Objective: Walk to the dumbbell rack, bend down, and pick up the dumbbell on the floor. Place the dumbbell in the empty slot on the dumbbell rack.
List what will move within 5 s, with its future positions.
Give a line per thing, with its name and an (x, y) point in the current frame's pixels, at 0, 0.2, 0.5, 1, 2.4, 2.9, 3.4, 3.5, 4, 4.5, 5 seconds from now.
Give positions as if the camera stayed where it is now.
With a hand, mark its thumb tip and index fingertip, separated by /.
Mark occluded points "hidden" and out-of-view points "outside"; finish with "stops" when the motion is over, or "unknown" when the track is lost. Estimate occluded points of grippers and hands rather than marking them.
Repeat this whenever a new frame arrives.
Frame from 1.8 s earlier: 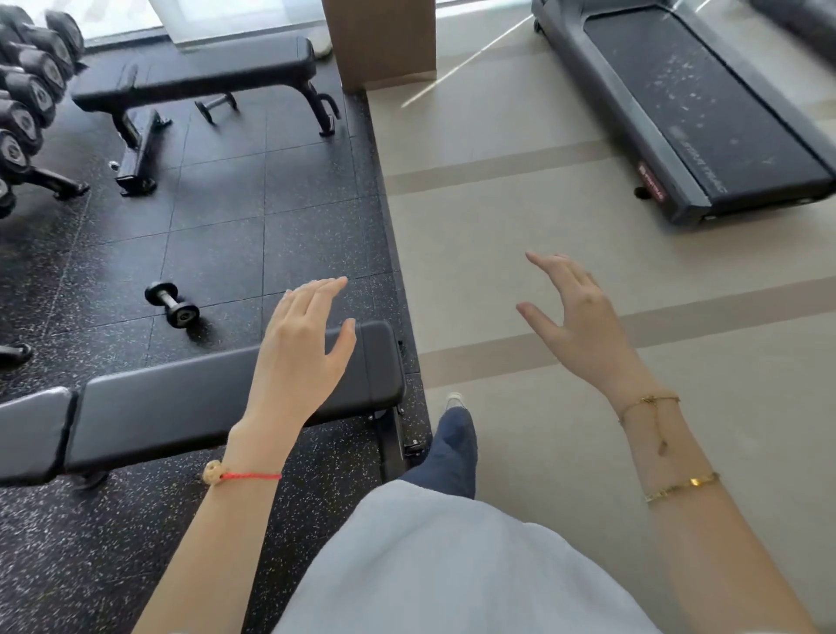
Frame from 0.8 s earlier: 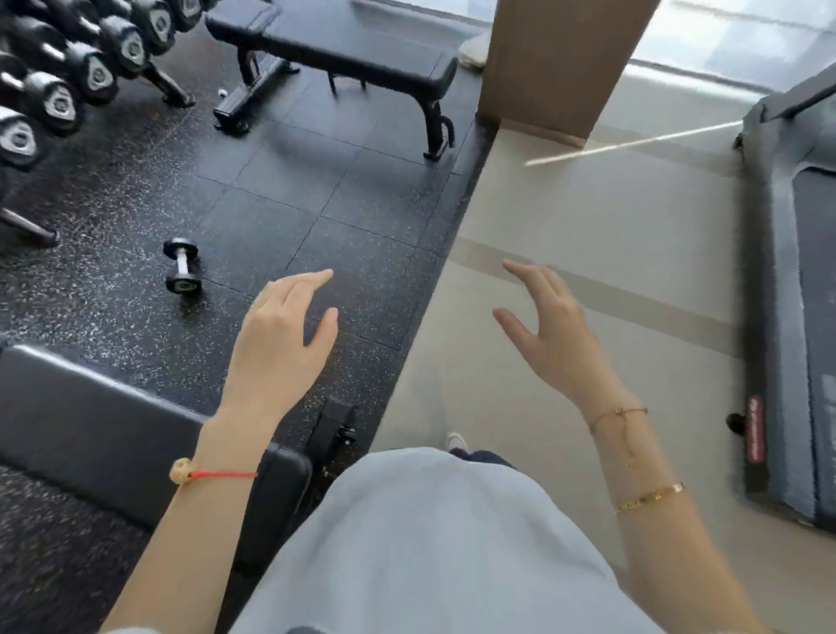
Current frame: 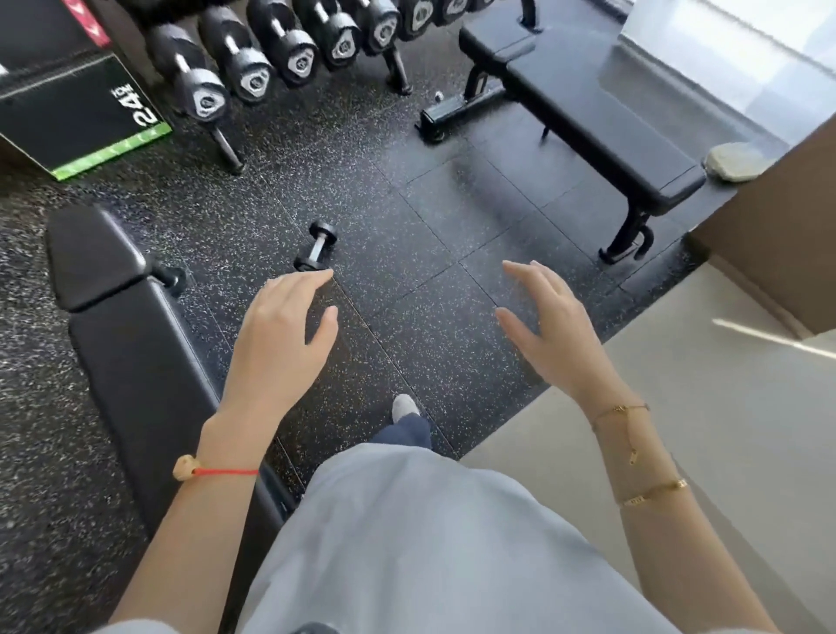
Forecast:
small black dumbbell with chrome handle: (316, 248) (316, 248) (316, 248) (316, 248) (316, 248) (316, 248) (315, 253) (316, 254) (305, 232) (287, 130) (316, 58)
left hand: (328, 310)/(326, 275) (301, 217)/(299, 187) (272, 147)/(267, 124) (234, 35)/(224, 21) (217, 96)/(207, 92) (288, 213)/(280, 211) (314, 249)/(308, 252) (313, 253)/(311, 254) (298, 231)/(297, 232) (273, 123)/(272, 123) (297, 44)/(298, 45)
right hand: (501, 309)/(506, 264) (454, 207)/(456, 169) (405, 138)/(404, 109) (342, 11)/outside (261, 74)/(249, 67) (301, 199)/(291, 198) (314, 241)/(310, 244) (317, 241)/(316, 245) (304, 219)/(305, 223) (288, 118)/(286, 121) (321, 40)/(320, 46)

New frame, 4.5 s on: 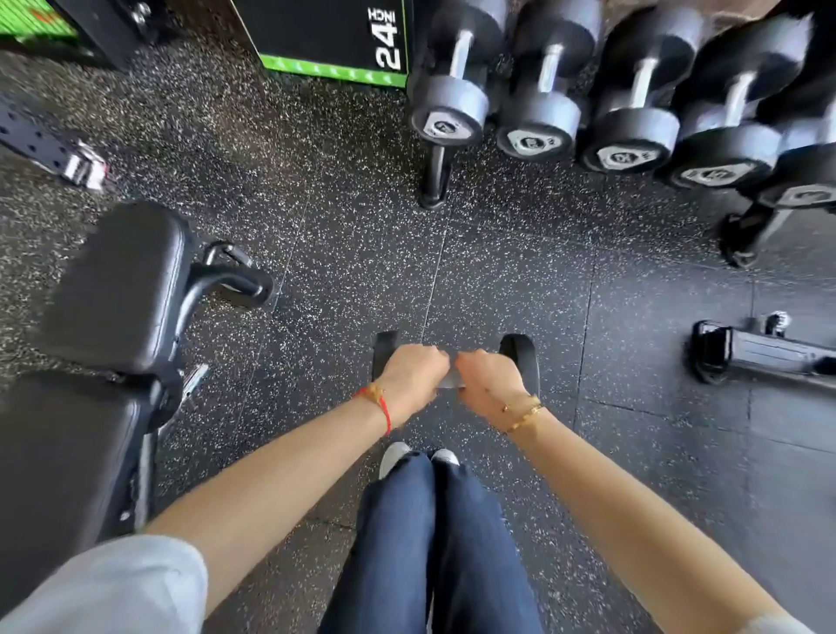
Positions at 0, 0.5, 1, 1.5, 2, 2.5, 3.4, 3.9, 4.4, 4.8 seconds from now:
small black dumbbell with chrome handle: (453, 374) (592, 526) outside outside outside hidden hidden hidden hidden hidden
left hand: (429, 378)/(434, 364) (549, 544)/(559, 506) outside outside unknown
right hand: (465, 380)/(462, 368) (630, 567)/(618, 533) outside outside unknown

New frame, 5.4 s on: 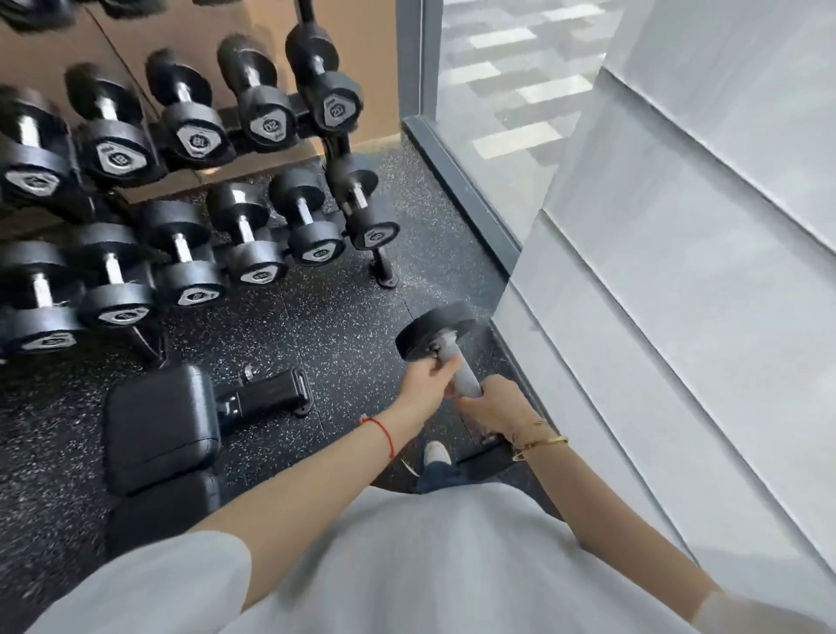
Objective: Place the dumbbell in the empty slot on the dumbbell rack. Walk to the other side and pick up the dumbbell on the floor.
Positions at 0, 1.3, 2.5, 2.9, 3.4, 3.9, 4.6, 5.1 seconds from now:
small black dumbbell with chrome handle: (462, 379) (293, 132) outside outside stops
left hand: (458, 360)/(458, 372) (272, 84)/(269, 111) outside outside outside outside outside outside
right hand: (459, 401)/(473, 412) (265, 106)/(286, 109) outside outside outside outside outside outside

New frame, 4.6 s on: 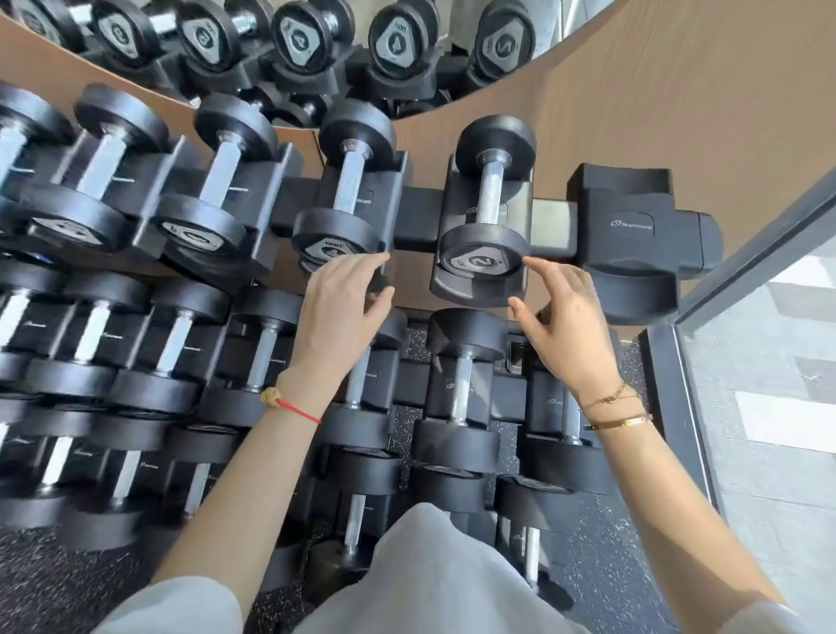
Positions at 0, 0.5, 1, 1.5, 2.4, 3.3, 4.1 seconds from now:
left hand: (383, 290)/(381, 259) (278, 507)/(266, 465) outside unknown
right hand: (516, 300)/(530, 263) (438, 456)/(441, 407) outside outside outside outside outside

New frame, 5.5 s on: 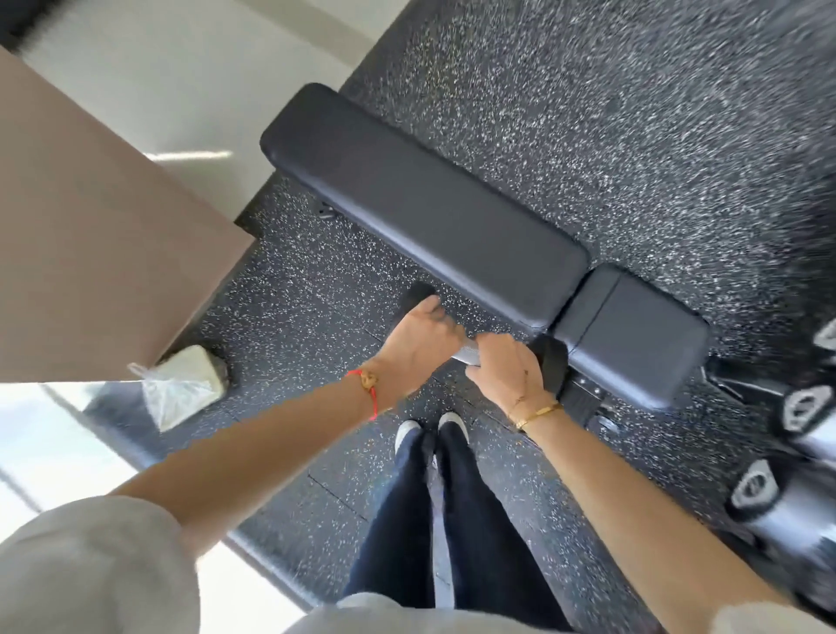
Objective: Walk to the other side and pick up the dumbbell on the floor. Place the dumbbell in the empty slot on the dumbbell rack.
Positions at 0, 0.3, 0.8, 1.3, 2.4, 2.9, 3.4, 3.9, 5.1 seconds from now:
small black dumbbell with chrome handle: (470, 353) (528, 366) (574, 508) outside outside outside outside hidden hidden
left hand: (436, 334)/(446, 331) (473, 345)/(498, 338) (551, 462)/(559, 472) outside outside outside outside unknown
right hand: (474, 360)/(478, 353) (532, 379)/(538, 372) (566, 520)/(576, 521) outside outside outside outside unknown

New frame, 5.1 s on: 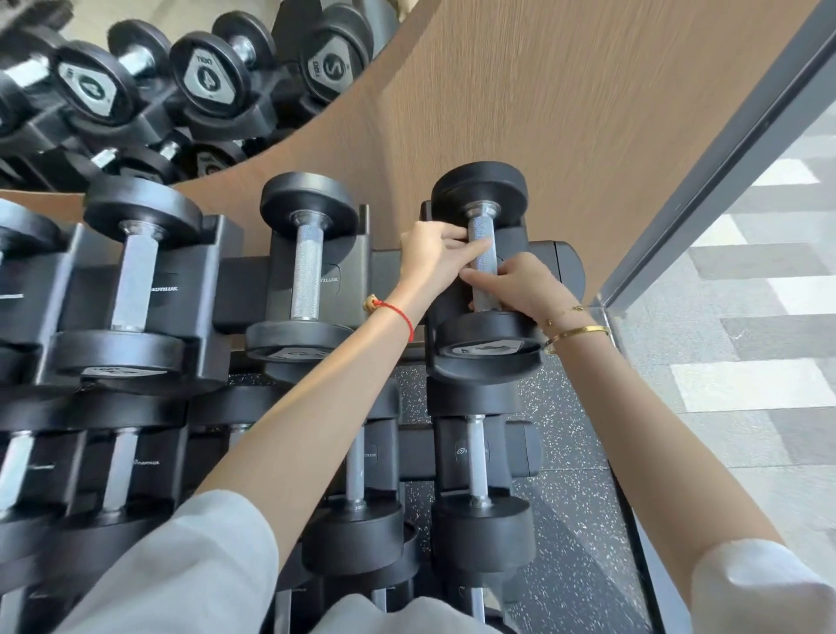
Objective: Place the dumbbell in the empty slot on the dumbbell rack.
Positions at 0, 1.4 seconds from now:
left hand: (487, 242)/(469, 236) (304, 278)/(299, 253)
right hand: (461, 269)/(492, 302) (475, 272)/(489, 242)

